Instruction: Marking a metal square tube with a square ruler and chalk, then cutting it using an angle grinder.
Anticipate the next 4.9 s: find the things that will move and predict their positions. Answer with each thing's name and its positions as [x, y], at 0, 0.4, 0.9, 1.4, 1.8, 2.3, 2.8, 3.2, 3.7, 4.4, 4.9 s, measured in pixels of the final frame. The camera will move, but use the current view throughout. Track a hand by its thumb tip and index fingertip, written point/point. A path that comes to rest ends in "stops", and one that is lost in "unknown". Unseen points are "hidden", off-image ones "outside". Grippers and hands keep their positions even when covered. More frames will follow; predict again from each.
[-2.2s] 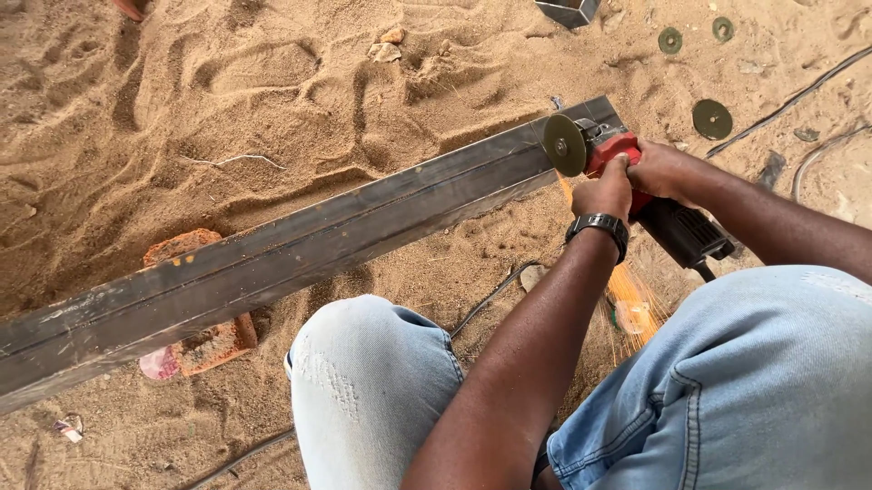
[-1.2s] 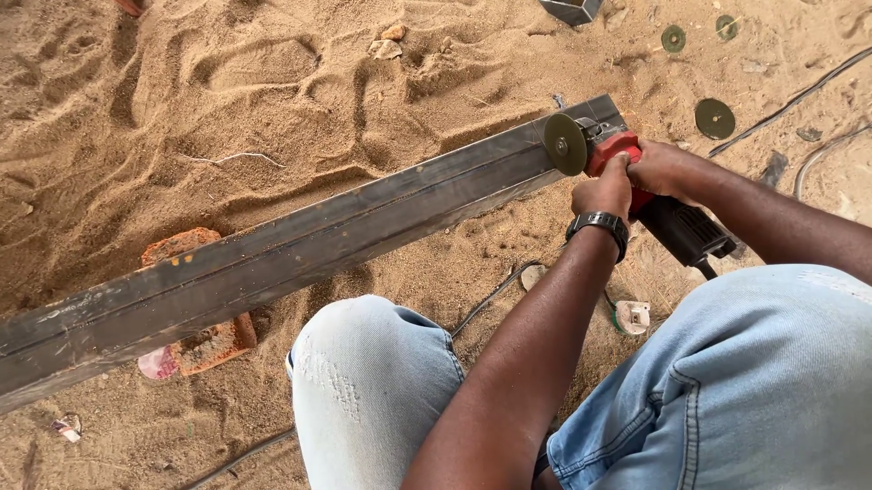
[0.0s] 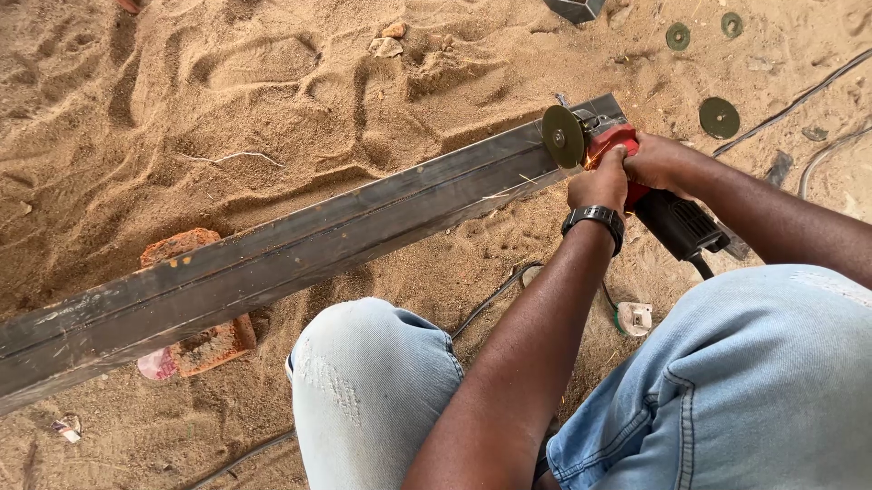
red and black angle grinder: [635, 177] [633, 175] [631, 203] [629, 201] [624, 200] [616, 197] [765, 164] [825, 232] [831, 244] [759, 279] [698, 315]
left hand: [621, 149]/[605, 169] [619, 148]/[601, 166] [618, 167]/[597, 175] [613, 167]/[592, 183] [608, 166]/[592, 184] [602, 165]/[589, 185] [773, 277]/[735, 195] [807, 328]/[832, 298] [837, 360]/[814, 327] [629, 296]/[605, 297] [481, 200]/[509, 188]
right hand: [612, 166]/[618, 156] [609, 170]/[610, 156] [614, 180]/[615, 173] [607, 183]/[614, 176] [601, 181]/[604, 175] [600, 180]/[605, 171] [730, 158]/[742, 145] [785, 222]/[798, 223] [785, 253]/[834, 233] [761, 304]/[768, 306] [671, 318]/[672, 300]

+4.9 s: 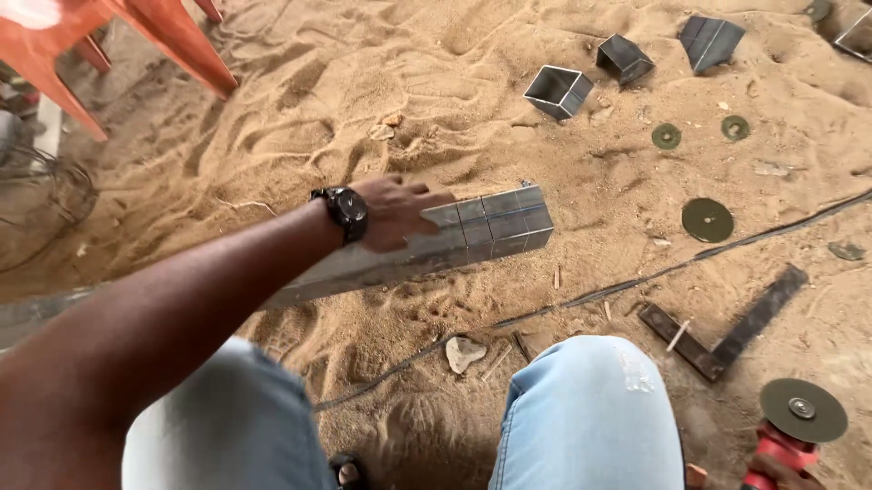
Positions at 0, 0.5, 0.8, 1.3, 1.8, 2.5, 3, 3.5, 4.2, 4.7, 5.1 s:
red and black angle grinder: [786, 452] [799, 462] [746, 368] stops
long square steel tube: [300, 279] [346, 265] [279, 251] [237, 246] [237, 246] [285, 258] [287, 267] [289, 282] [265, 271] [277, 270] [279, 261]
left hand: [408, 241]/[442, 235] [468, 262]/[508, 235] [521, 259]/[554, 231] [536, 218]/[547, 198] [503, 153]/[492, 145] [354, 288]/[389, 267] [352, 278]/[382, 252] [349, 294]/[380, 274] [339, 281]/[362, 263] [374, 271]/[399, 262] [508, 291]/[520, 305]
right hand: [745, 445]/[761, 422] [771, 454]/[789, 437] [694, 258]/[713, 218] [522, 184]/[525, 161] [559, 194]/[594, 163] [553, 210]/[551, 221] [554, 205]/[551, 215] [639, 114]/[651, 127] [418, 325]/[414, 357] [440, 423]/[452, 436] [697, 281]/[696, 277]

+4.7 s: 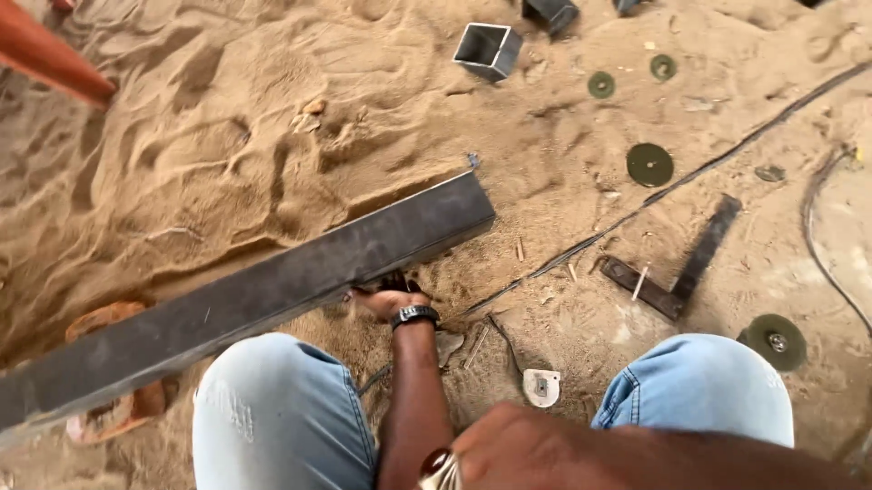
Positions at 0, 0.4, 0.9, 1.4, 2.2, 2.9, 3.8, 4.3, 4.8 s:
L-shaped metal square ruler: [681, 293] [681, 293] [681, 293] [683, 262] [522, 184] [449, 162] [465, 147] [455, 134] [463, 137]
left hand: [350, 291]/[373, 272] [491, 281]/[504, 292] [544, 314]/[537, 321] [538, 306]/[533, 314] [561, 189]/[585, 194] [487, 223]/[493, 221] [466, 229]/[469, 242] [466, 231]/[477, 251] [466, 228]/[479, 245]
right hand: outside [669, 242]/[666, 237] [645, 282]/[654, 279] [641, 310]/[654, 298] [572, 220]/[575, 182] [515, 182]/[515, 190] [491, 234]/[485, 240] stops

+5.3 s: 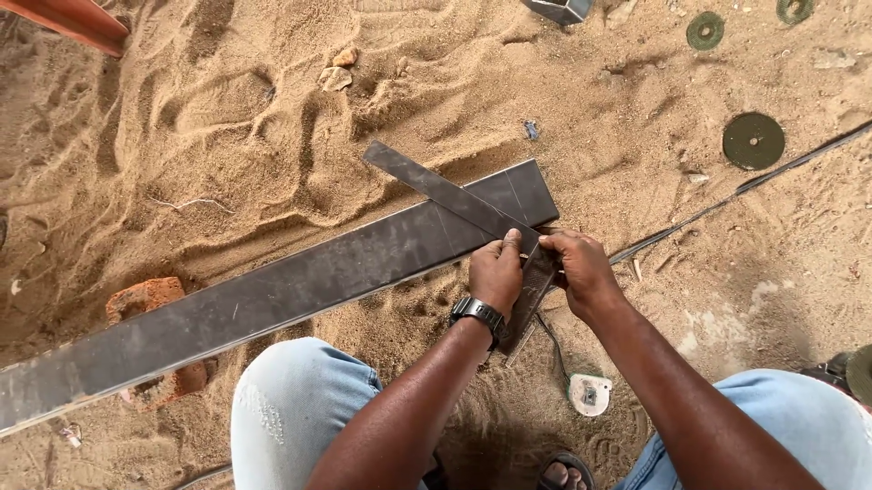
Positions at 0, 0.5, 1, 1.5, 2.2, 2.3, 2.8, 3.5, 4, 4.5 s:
L-shaped metal square ruler: [511, 229] [512, 230] [512, 233] [512, 233] [504, 228] [503, 227] [504, 227] [506, 227] [509, 238] [505, 258]
white chalk stick: hidden hidden [634, 202] [541, 186] [464, 183] [465, 184] [467, 185] [506, 211] [555, 197] hidden
left hand: [513, 233]/[527, 251] [514, 233]/[527, 254] [509, 235]/[524, 253] [509, 233]/[523, 253] [512, 231]/[521, 251] [512, 231]/[521, 251] [513, 231]/[524, 254] [512, 231]/[521, 257] [506, 240]/[516, 262] [508, 293]/[510, 276]
right hand: [546, 240]/[538, 239] [549, 242]/[541, 245] [613, 223]/[614, 202] [546, 199]/[540, 183] [474, 188]/[472, 179] [473, 188]/[472, 179] [473, 190]/[471, 183] [515, 209]/[517, 211] [560, 212]/[557, 207] [517, 279]/[544, 271]

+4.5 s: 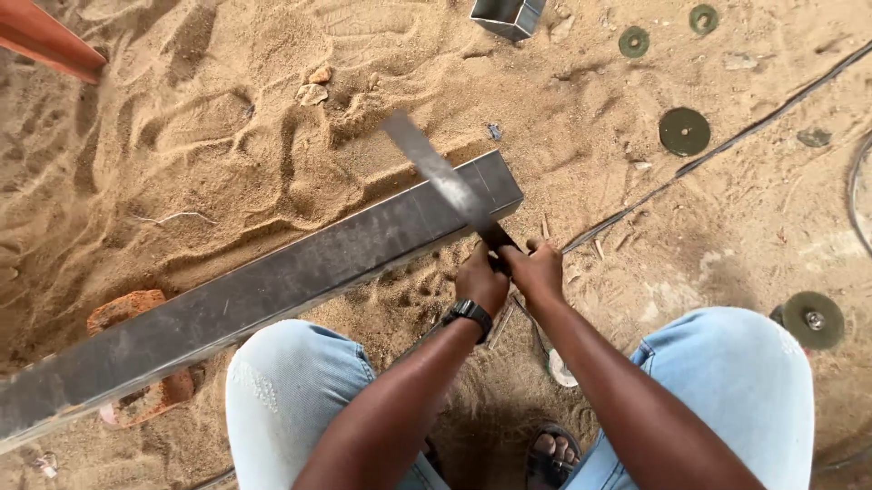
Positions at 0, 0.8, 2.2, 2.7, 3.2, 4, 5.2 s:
L-shaped metal square ruler: [490, 234] [447, 216] [458, 212] [453, 212] [449, 211] stops
left hand: [496, 265]/[496, 250] [435, 275]/[419, 280] [414, 261]/[401, 246] [411, 260]/[399, 249] [407, 256]/[395, 249] stops
right hand: [503, 252]/[528, 245] [467, 230]/[467, 220] [462, 229]/[463, 222] [465, 226]/[465, 219] [466, 234]/[475, 232] [475, 240]/[474, 233] [474, 240]/[473, 237]

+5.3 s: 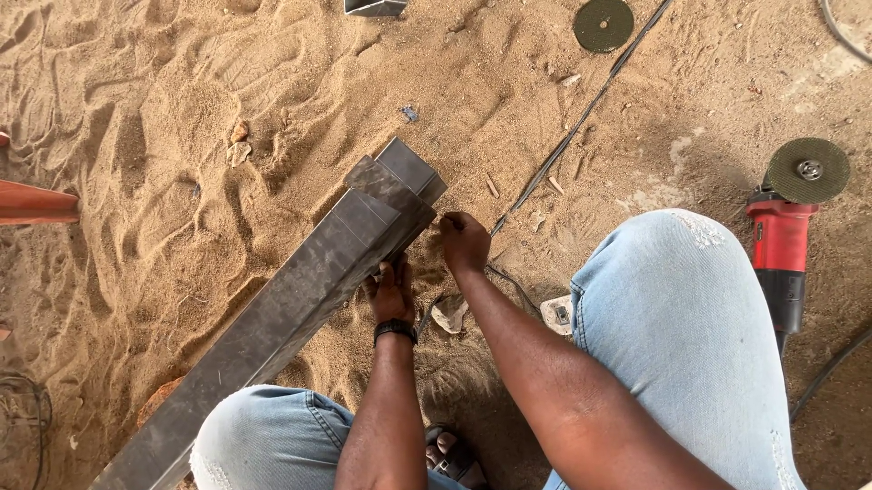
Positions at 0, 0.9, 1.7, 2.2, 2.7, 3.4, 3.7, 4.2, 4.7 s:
L-shaped metal square ruler: [410, 207] [412, 207] [411, 205] [418, 204] [421, 203] [421, 214] [418, 218] [412, 223] [411, 225]
left hand: [385, 263]/[372, 257] [387, 264]/[376, 260] [390, 263]/[377, 257] [392, 263]/[380, 257] [394, 263]/[380, 258] [392, 276]/[384, 272] [388, 279]/[381, 274] [383, 282]/[374, 278] [384, 281]/[374, 278]
right hand: [443, 220]/[442, 218] [438, 214]/[437, 207] [430, 208]/[433, 203] [456, 216]/[454, 206] [438, 211]/[441, 207] [476, 220]/[479, 222] [471, 226]/[470, 221] [468, 228]/[469, 224] [465, 233]/[466, 229]

